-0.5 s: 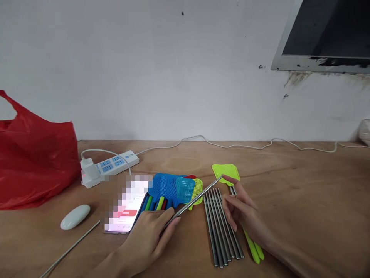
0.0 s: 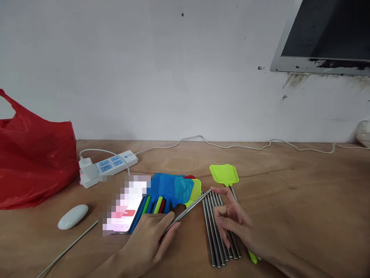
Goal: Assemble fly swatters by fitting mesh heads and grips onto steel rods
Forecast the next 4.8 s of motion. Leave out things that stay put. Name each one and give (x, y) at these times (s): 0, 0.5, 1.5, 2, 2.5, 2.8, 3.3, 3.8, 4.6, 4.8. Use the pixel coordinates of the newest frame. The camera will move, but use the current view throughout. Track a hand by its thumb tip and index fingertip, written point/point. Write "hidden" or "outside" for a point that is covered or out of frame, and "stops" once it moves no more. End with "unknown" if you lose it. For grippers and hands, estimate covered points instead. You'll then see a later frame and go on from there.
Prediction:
steel rod: (188, 210) (197, 213) (217, 192) (237, 215) (231, 220) stops
steel rod: (234, 195) hidden hidden hidden hidden hidden hidden (235, 190) (224, 198) (218, 198)
lime green mesh swatter head: (225, 174) (225, 174) (225, 174) (225, 174) (225, 174) (225, 174) (224, 173) (215, 166) (239, 164) (242, 173)
lime green handle grip: (252, 256) (252, 256) (252, 256) (252, 256) (252, 256) (252, 256) (239, 241) hidden hidden hidden
left hand: (176, 224)/(170, 239) (184, 233)/(180, 244) (185, 231)/(181, 240) (185, 231)/(181, 241) (183, 229)/(180, 240) (184, 229)/(181, 240) (183, 230)/(181, 241) (183, 230)/(181, 241) (184, 229)/(182, 239) (183, 227)/(185, 236)
right hand: (215, 215)/(212, 194) (222, 199)/(219, 188) (232, 184)/(228, 181) (224, 183)/(229, 179) (231, 196)/(229, 195) (233, 201)/(230, 198) (233, 200)/(228, 196) (231, 186)/(234, 184) (228, 183)/(224, 187) (225, 186)/(221, 188)

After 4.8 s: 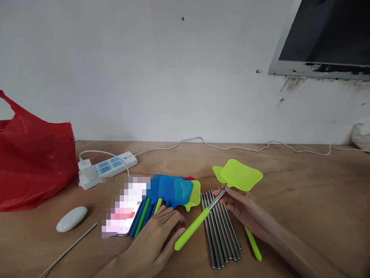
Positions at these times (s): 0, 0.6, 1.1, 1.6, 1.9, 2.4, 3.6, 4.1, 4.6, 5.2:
steel rod: (217, 200) (213, 204) (214, 205) (214, 204) (214, 206) (221, 209) (227, 223) (198, 212) (193, 221) (192, 211)
lime green mesh swatter head: (241, 175) (245, 180) (250, 181) (248, 182) (251, 181) (250, 166) (236, 171) (243, 181) (239, 188) (234, 197)
lime green handle grip: (193, 229) (184, 227) (185, 226) (185, 226) (185, 228) (176, 219) (163, 206) stops
left hand: (183, 229)/(184, 238) (184, 231)/(177, 239) (182, 231)/(179, 246) (184, 231)/(178, 243) (184, 233)/(180, 249) (177, 226)/(182, 224) (173, 213)/(160, 233) (180, 226)/(178, 229) (181, 230)/(178, 241) (177, 216)/(176, 224)
right hand: (224, 188)/(220, 190) (223, 196)/(218, 193) (224, 195)/(222, 196) (221, 197)/(216, 200) (225, 197)/(222, 203) (233, 181)/(229, 187) (226, 184)/(225, 194) (223, 193)/(217, 194) (218, 205)/(211, 203) (235, 190)/(236, 172)

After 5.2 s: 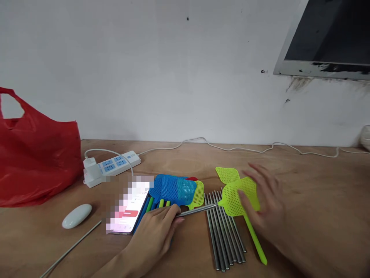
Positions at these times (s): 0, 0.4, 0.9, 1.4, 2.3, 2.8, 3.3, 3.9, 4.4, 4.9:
steel rod: (195, 211) (199, 219) (195, 218) (192, 221) (187, 221) (188, 222) (193, 224) (194, 206) (184, 219) (197, 218)
lime green mesh swatter head: (240, 197) (246, 198) (239, 196) (239, 193) (234, 195) (235, 196) (235, 198) (230, 173) (214, 192) (222, 187)
left hand: (180, 215)/(180, 223) (185, 224)/(183, 234) (176, 223)/(172, 235) (171, 229)/(167, 244) (161, 236)/(162, 247) (170, 232)/(170, 244) (180, 231)/(180, 242) (188, 214)/(185, 226) (201, 215)/(193, 232) (207, 216)/(196, 235)
right hand: (239, 190)/(242, 172) (222, 208)/(214, 209) (220, 204)/(214, 206) (222, 203)/(213, 205) (234, 182)/(229, 179) (235, 184)/(230, 181) (237, 185)/(231, 182) (236, 182)/(237, 195) (222, 199)/(224, 215) (234, 189)/(234, 200)

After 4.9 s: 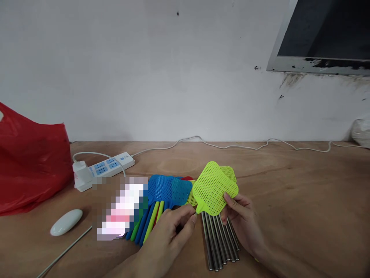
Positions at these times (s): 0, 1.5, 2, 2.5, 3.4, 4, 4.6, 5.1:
steel rod: (190, 219) (179, 230) (179, 233) (197, 229) (229, 203) (223, 216) stops
lime green mesh swatter head: (214, 188) (185, 183) stops
steel rod: hidden (232, 199) (232, 199) (232, 199) (232, 199) (232, 199) (227, 199) (199, 206)
lime green mesh swatter head: (229, 172) (229, 172) (229, 172) (229, 172) (229, 172) (229, 172) (214, 166) (234, 184)
lime green handle grip: (250, 241) (250, 241) (250, 241) (250, 241) (250, 241) (250, 241) (252, 247) (174, 225)
left hand: (199, 218)/(187, 237) (181, 201)/(179, 195) (183, 203)/(177, 192) (182, 205)/(181, 194) (178, 210)/(179, 216) (170, 208)/(172, 210) (173, 212)/(175, 215) (186, 224)/(184, 222)
right hand: (227, 189)/(227, 199) (202, 214)/(200, 225) (199, 256)/(193, 246) (199, 234)/(202, 247) (231, 199)/(224, 184) (234, 197)/(239, 201) (226, 183)/(226, 188) (218, 191)/(212, 192)

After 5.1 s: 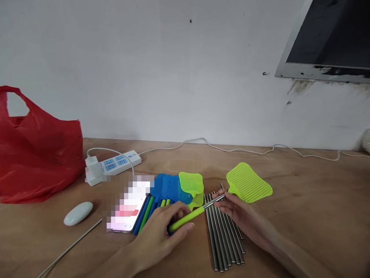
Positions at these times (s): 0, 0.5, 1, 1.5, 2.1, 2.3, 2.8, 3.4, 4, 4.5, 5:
steel rod: (214, 201) (210, 209) (211, 208) (208, 214) (209, 212) (209, 209) (212, 213) (210, 215) (212, 217) (213, 216) (216, 208)
lime green mesh swatter head: (249, 182) (248, 189) (248, 187) (240, 190) (244, 188) (243, 184) (256, 192) (255, 192) (260, 193) (263, 197) (261, 170)
lime green handle grip: (186, 220) (186, 226) (188, 228) (182, 234) hidden hidden hidden hidden hidden hidden (175, 222)
left hand: (193, 222)/(191, 221) (192, 226)/(190, 230) (194, 228)/(190, 236) (201, 228)/(195, 237) (201, 229)/(187, 244) (201, 227)/(189, 242) (201, 227)/(198, 243) (201, 232)/(191, 253) (204, 235)/(195, 260) (202, 229)/(183, 250) (186, 205)/(187, 202)
right hand: (225, 192)/(219, 193) (223, 201)/(219, 203) (226, 194)/(215, 197) (221, 202)/(216, 201) (233, 193)/(234, 204) (227, 197)/(222, 201) (218, 210)/(212, 213) (214, 217)/(211, 218) (218, 216)/(217, 219) (219, 215)/(219, 218) (235, 190)/(236, 192)

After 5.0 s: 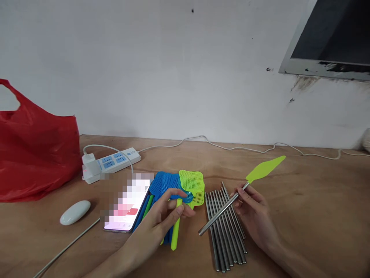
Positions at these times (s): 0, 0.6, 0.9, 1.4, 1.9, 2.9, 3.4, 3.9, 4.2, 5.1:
steel rod: (222, 211) (221, 219) (239, 233) (260, 238) (230, 216) (259, 237) (258, 231) (260, 231) (260, 231) (206, 213)
lime green mesh swatter head: (265, 168) (255, 167) (235, 163) (211, 173) (196, 192) (195, 208) (193, 185) (182, 182) stops
lime green handle grip: (176, 224) (179, 216) (179, 222) (191, 222) stops
left hand: (187, 204)/(188, 201) (185, 204)/(180, 198) (182, 205)/(180, 199) (186, 212)/(190, 205) (177, 196)/(180, 187) (186, 200)/(177, 194) (180, 194)/(182, 189) (175, 191)/(172, 182) (174, 192)/(170, 183) (193, 221)/(190, 232)
right hand: (238, 189)/(238, 190) (233, 191)/(231, 194) (231, 188)/(225, 195) (228, 191)/(223, 209) (221, 210)/(237, 231) (227, 196)/(213, 214) (231, 189)/(218, 192) (233, 187)/(223, 195) (233, 187)/(225, 198) (222, 203)/(222, 207)

